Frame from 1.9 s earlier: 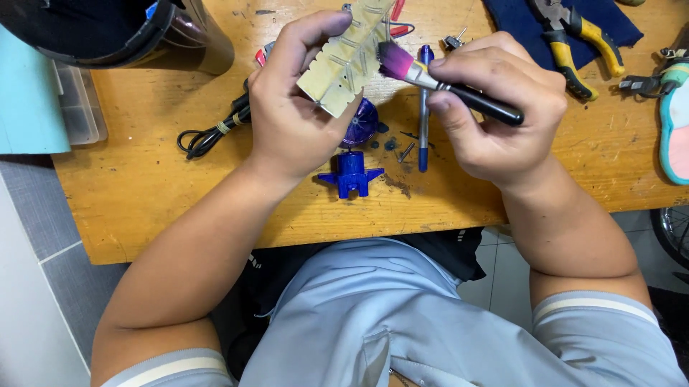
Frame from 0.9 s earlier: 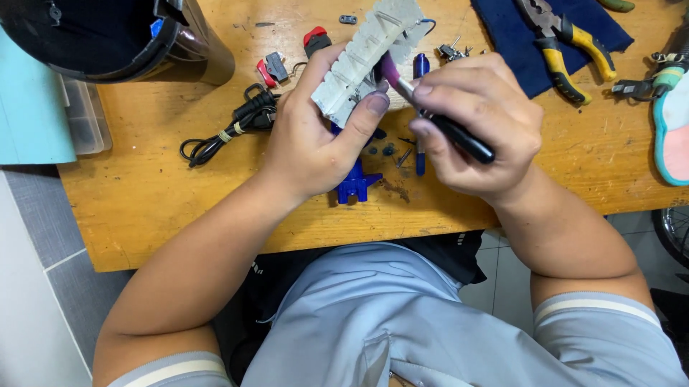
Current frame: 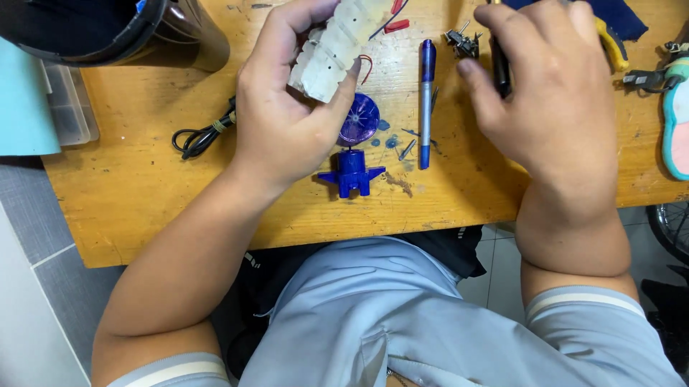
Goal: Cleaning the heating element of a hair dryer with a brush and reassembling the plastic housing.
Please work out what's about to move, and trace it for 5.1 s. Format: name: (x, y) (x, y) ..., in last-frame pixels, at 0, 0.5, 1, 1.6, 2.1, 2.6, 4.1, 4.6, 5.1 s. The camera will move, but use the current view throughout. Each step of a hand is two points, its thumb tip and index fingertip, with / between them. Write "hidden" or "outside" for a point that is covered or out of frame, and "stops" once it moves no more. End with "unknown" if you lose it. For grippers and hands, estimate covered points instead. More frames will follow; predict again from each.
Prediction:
grey mica heating element: (339, 45) (403, 78) (429, 37) outside outside outside outside stops
makeup brush with purple bristles: (500, 54) (511, 63) stops
long black hair dryer barrel housing with blue insert: (113, 28) (113, 28) (113, 28) (167, 34) (233, 116) (230, 115) outside outside outside
black hair dryer rear housing with grille and handle: hidden hidden outside outside outside outside outside outside (452, 71)
left hand: (356, 59)/(337, 8) (370, 125)/(407, 56) (232, 171)/(122, 154) (215, 82)/(137, 6) (238, 119)/(147, 55) (247, 130)/(157, 57) (197, 72)/(142, 20) (159, 106)/outside (208, 219)/(190, 195)
right hand: (471, 61)/(486, 15) (453, 73)/outside (482, 59)/(487, 4) (466, 18)/outside outside outside (507, 4)/outside unknown

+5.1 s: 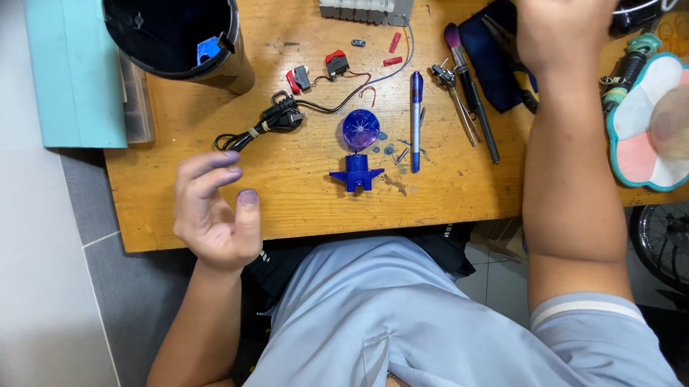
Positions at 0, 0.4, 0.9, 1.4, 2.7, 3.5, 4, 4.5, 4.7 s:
black hair dryer rear housing with grille and handle: (427, 91) (417, 135) (404, 144) (398, 120) (471, 90) (474, 98) (478, 108) (469, 109) (467, 117)
navy blue cloth: (493, 62) (493, 62) (535, 39) outside (559, 77) (550, 97) (548, 109) (538, 113) (539, 114)
yellow and black pliers: (521, 75) (521, 75) (527, 50) (570, 46) stops
left hand: (253, 192)/(239, 175) (373, 199)/(379, 152) (376, 200)/(382, 170) (374, 185)/(382, 161) (353, 230)/(351, 194) unknown
right hand: (494, 43)/outside (431, 178)/(506, 107) (522, 65)/(527, 67) (671, 24)/(664, 27) (506, 139)/(540, 52) (506, 141)/(539, 67) (484, 148)/(535, 71) (478, 151)/(525, 79) (490, 164)/(517, 78)

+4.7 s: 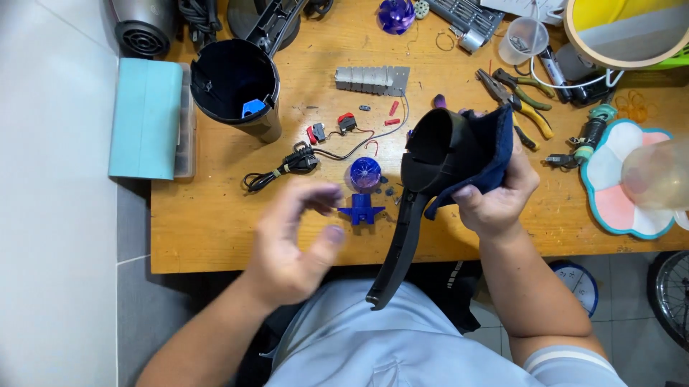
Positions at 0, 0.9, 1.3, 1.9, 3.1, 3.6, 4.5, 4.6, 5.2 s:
black hair dryer rear housing with grille and handle: (441, 156) (426, 180) (422, 180) (410, 180) (395, 220) (406, 161) (425, 172) (423, 177) (471, 170)
navy blue cloth: (491, 153) (448, 132) (486, 145) (455, 189) (422, 201) (437, 179) (486, 161) (481, 154) (473, 122)
left hand: (332, 223)/(330, 180) (385, 232)/(380, 211) (384, 232)/(381, 209) (397, 251)/(403, 223) (370, 276)/(358, 255) (398, 235)/(404, 201) (399, 243)/(409, 206) (396, 243)/(401, 211) (398, 230)/(395, 203)
right hand: (463, 193)/(480, 132) (467, 145)/(455, 166) (486, 160)/(489, 143) (413, 232)/(451, 151) (420, 219)/(397, 172) (426, 179)/(445, 128) (438, 226)/(466, 138) (468, 202)/(471, 126) (506, 129)/(446, 135)

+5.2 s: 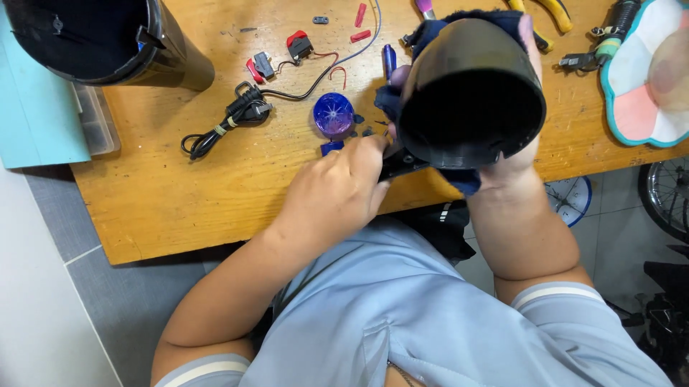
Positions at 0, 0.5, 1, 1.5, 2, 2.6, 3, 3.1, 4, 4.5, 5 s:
black hair dryer rear housing with grille and handle: (469, 97) (468, 108) (417, 80) (415, 71) (430, 67) (446, 91) (403, 69) (404, 67) (425, 106) (346, 106) (378, 92)
navy blue cloth: (474, 24) (518, 28) (603, 53) (437, 104) (423, 155) hidden hidden hidden hidden (368, 168) (428, 153)
left hand: (381, 181)/(373, 149) (368, 170)/(369, 148) (371, 176)/(353, 138) (371, 182)/(372, 137) (375, 188)/(381, 137) (381, 180)/(384, 143) (362, 185)/(364, 151) (362, 188)/(368, 140) (343, 171)/(323, 83) (327, 62)/(342, 48) (368, 122)/(346, 33)
right hand: (525, 29)/(433, 50) (530, 29)/(522, 68) (588, 79)/outside (379, 175)/(395, 146) (371, 209)/(392, 144) (399, 217)/(401, 162) (367, 204)/(416, 126) (378, 211)/(393, 149) (452, 150)/(446, 183) (336, 201)/(383, 138) (394, 155)/(402, 152)

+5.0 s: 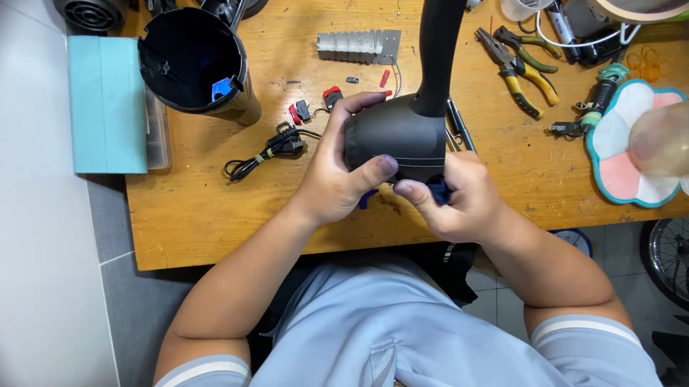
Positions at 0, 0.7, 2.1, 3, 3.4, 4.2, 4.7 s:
black hair dryer rear housing with grille and handle: (398, 138) (382, 153) (385, 153) (381, 174) (379, 170) (375, 166) (369, 159)
navy blue cloth: (436, 190) hidden hidden (428, 206) hidden hidden hidden
left hand: (391, 159)/(377, 93) (355, 121)/(373, 129) (357, 139)/(384, 113) (358, 201)/(372, 128) (359, 198)/(368, 129) (354, 189)/(359, 120) (350, 173)/(362, 116)
right hand: (407, 189)/(414, 188) (372, 215)/(388, 196) (411, 214)/(402, 205) (414, 226)/(382, 209) (388, 229)/(379, 206) (378, 228)/(358, 187) (367, 229)/(347, 172)

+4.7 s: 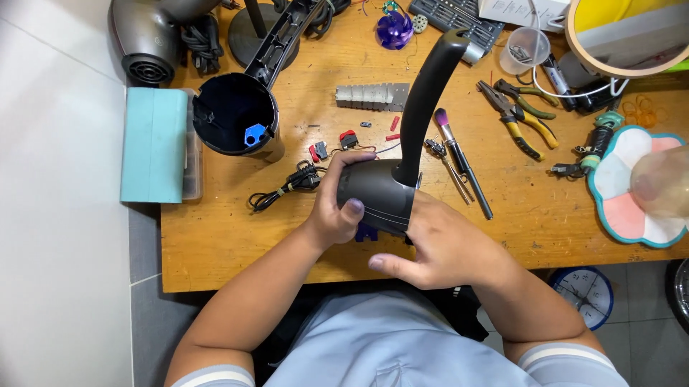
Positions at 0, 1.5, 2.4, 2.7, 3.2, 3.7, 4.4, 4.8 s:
black hair dryer rear housing with grille and handle: (379, 196) (444, 185) (433, 189) (429, 192) (394, 224) (392, 214) (378, 198) (363, 196)
right hand: (376, 258)/(360, 206) (444, 221)/(438, 219) (436, 223)/(428, 216) (428, 232)/(421, 221) (394, 267)/(400, 254) (385, 260)/(398, 243) (394, 251)/(398, 238) (394, 226)/(398, 233)

